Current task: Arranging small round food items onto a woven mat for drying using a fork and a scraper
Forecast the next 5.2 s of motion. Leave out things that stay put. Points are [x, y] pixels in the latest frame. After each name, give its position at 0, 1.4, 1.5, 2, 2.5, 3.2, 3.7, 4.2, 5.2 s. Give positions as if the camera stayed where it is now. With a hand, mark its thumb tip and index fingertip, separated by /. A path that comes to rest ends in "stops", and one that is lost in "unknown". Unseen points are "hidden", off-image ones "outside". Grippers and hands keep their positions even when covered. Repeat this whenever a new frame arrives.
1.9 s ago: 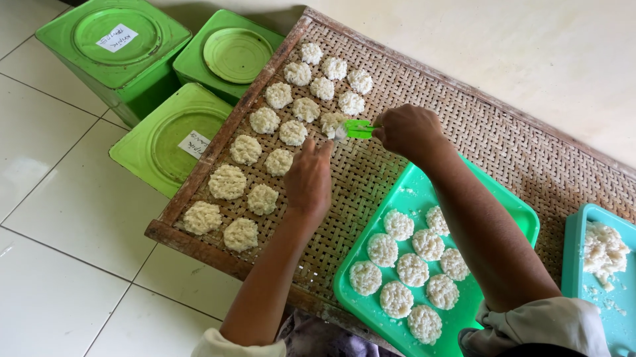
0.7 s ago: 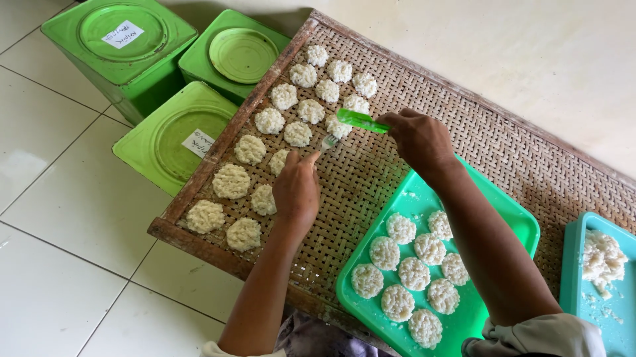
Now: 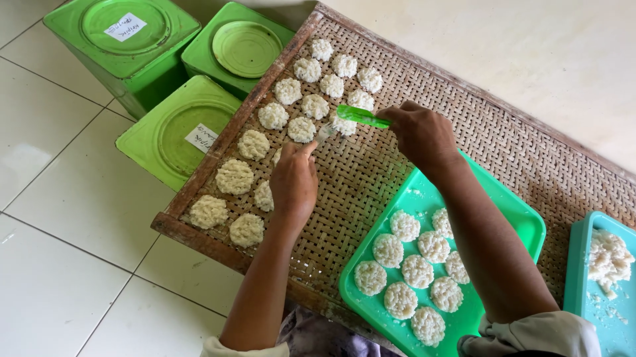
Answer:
metal fork: [316, 142] [313, 128] [311, 129] [310, 130] [312, 131] stops
green plastic scraper: [378, 122] [370, 96] [363, 98] [360, 104] [373, 120] [385, 113] [375, 116] stops
right hand: [393, 123]/[382, 118] [392, 94]/[379, 92] [386, 98]/[371, 96] [386, 104]/[368, 104] [387, 117]/[380, 109] [415, 104]/[396, 106] [388, 113]/[383, 114] [391, 105]/[380, 107] [399, 109]/[384, 109]

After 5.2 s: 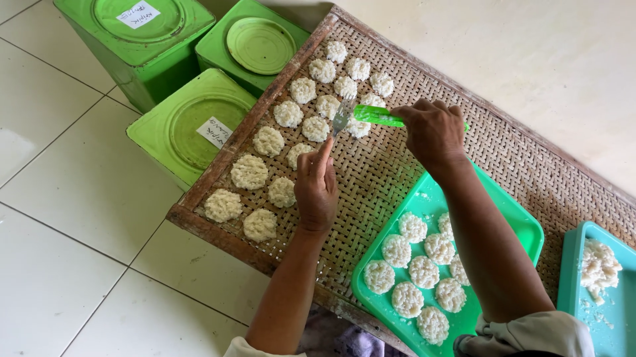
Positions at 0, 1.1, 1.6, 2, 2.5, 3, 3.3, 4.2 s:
metal fork: [333, 135] [333, 135] [336, 138] [359, 169] [370, 211] [366, 216] [361, 218] [360, 221]
green plastic scraper: [392, 118] [393, 120] [458, 128] [475, 207] [449, 209] [441, 225] [454, 241] [443, 218]
left hand: [329, 160]/[329, 136] [327, 161]/[328, 137] [332, 164]/[333, 142] [348, 192]/[355, 172] [359, 235]/[369, 213] [354, 241]/[365, 219] [349, 242]/[360, 220] [349, 243]/[359, 221]
right hand: [415, 118]/[399, 116] [417, 121]/[398, 115] [477, 138]/[466, 120] [488, 217]/[486, 202] [460, 215]/[453, 205] [465, 232]/[448, 228] [475, 254]/[456, 248] [476, 229]/[451, 218]

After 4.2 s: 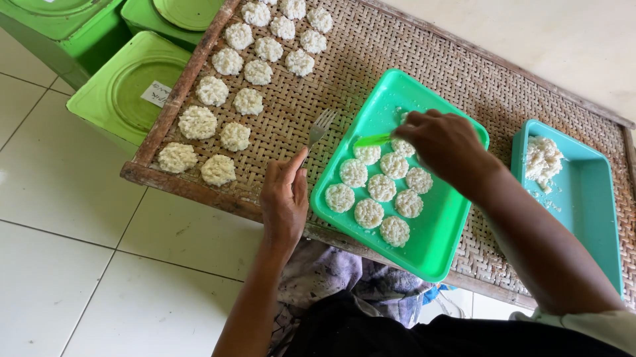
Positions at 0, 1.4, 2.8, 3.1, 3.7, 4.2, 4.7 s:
metal fork: [308, 148] [316, 151] [333, 151] [331, 149] [264, 106] [290, 105] [288, 106]
green plastic scraper: [390, 137] [406, 145] [386, 161] [385, 158] [352, 102] [324, 97] [330, 98]
round white rice cake: [367, 152] [367, 152] [359, 146] [356, 143] [316, 85] [293, 85] [294, 86]
left hand: [302, 171]/[306, 148] [308, 174]/[314, 153] [322, 175]/[329, 154] [323, 171]/[330, 151] [260, 136]/[259, 110] [280, 130]/[285, 107] [274, 132]/[280, 109]
right hand: [420, 140]/[397, 136] [421, 144]/[413, 138] [398, 170]/[400, 169] [392, 164]/[387, 155] [359, 108]/[352, 96] [330, 97]/[325, 94] [337, 94]/[335, 92]

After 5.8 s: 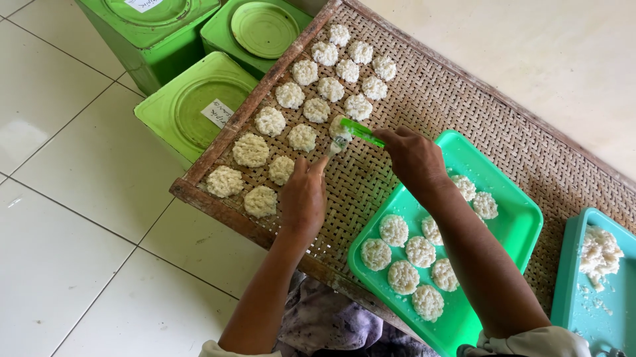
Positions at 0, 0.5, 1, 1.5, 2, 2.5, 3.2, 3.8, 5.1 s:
metal fork: [329, 156] [328, 155] [320, 155] [318, 162] [316, 158] [314, 153] stops
green plastic scraper: [375, 137] [377, 141] [383, 145] [371, 135] [372, 133] [364, 139] [384, 141] [378, 119] [362, 143]
left hand: [318, 176]/[322, 158] [317, 176]/[321, 156] [309, 178]/[311, 156] [310, 184]/[313, 164] [311, 183]/[312, 164] [309, 177]/[311, 157] [309, 177]/[311, 157] [309, 176]/[312, 158] [307, 175]/[307, 155]
right hand: [387, 145]/[375, 134] [390, 145]/[377, 134] [405, 150]/[391, 141] [384, 141]/[373, 131] [387, 137]/[378, 128] [378, 142]/[367, 134] [398, 144]/[390, 135] [391, 121]/[382, 111] [373, 144]/[365, 137]

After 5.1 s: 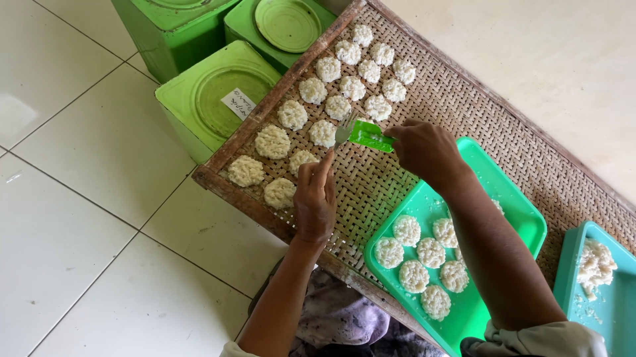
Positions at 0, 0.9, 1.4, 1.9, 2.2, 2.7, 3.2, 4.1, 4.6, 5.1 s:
metal fork: [336, 146] [337, 146] [336, 147] [339, 148] [339, 147] [339, 148] [339, 149] [339, 149] [374, 191] [372, 210]
green plastic scraper: [386, 142] [406, 131] [395, 138] [392, 133] [393, 129] [406, 141] [404, 129] [434, 135] [515, 231] [470, 200]
left hand: [329, 169]/[332, 149] [330, 170]/[333, 150] [330, 170]/[334, 151] [332, 171]/[336, 151] [333, 171]/[338, 152] [333, 171]/[338, 150] [332, 172]/[337, 152] [333, 173]/[338, 153] [356, 212]/[370, 193] [357, 230]/[370, 212]
right hand: [398, 144]/[389, 136] [427, 134]/[414, 127] [409, 142]/[397, 132] [409, 134]/[397, 128] [409, 130]/[398, 123] [420, 145]/[411, 135] [419, 134]/[407, 123] [445, 146]/[436, 130] [524, 246]/[529, 218] [485, 207]/[482, 189]

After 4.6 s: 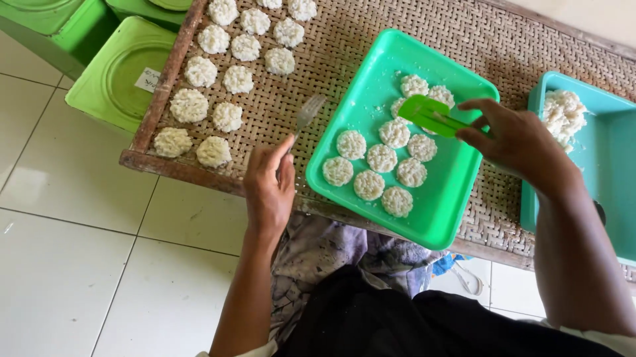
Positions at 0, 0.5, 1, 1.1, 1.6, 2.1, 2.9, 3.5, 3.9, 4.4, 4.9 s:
metal fork: [296, 133] [297, 151] [298, 153] [298, 153] [303, 157] [301, 161] [299, 166] [305, 166] [309, 162] [303, 162] [298, 161]
green plastic scraper: [452, 126] [413, 112] [389, 120] [392, 116] [393, 147] [413, 153] [391, 147] [404, 118] [400, 112] [379, 134] [378, 128]
round white rice cake: [351, 145] [351, 145] [351, 145] [351, 145] [351, 145] [351, 145] [351, 145] [351, 145] [351, 145] [335, 149] [337, 139]
left hand: [289, 159]/[290, 136] [290, 175]/[294, 153] [290, 177]/[293, 155] [291, 178]/[295, 156] [295, 180]/[299, 159] [296, 187]/[296, 166] [294, 191]/[293, 169] [300, 190]/[298, 169] [305, 186]/[305, 165] [300, 183]/[302, 162] [295, 184]/[295, 162]
right hand: [463, 137]/[463, 108] [427, 114]/[423, 97] [400, 123]/[393, 116] [403, 123]/[396, 111] [405, 146]/[394, 150] [428, 160]/[418, 143] [415, 149]/[392, 137] [418, 121]/[408, 109] [403, 108]/[401, 101] [385, 127]/[375, 119] [382, 124]/[375, 124]

